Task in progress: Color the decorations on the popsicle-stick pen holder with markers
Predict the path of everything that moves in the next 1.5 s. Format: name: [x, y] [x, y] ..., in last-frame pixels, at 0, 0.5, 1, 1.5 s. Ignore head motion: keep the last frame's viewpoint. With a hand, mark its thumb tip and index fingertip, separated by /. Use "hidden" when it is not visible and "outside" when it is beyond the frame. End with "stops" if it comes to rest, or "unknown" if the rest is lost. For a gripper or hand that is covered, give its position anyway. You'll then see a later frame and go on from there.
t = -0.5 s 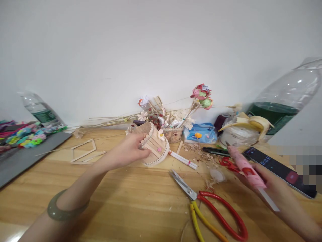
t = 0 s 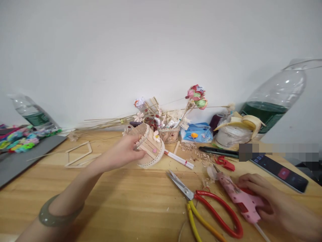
left hand: [144, 152]/[154, 148] [144, 152]/[155, 148] [139, 150]/[151, 145] [137, 150]/[150, 143]

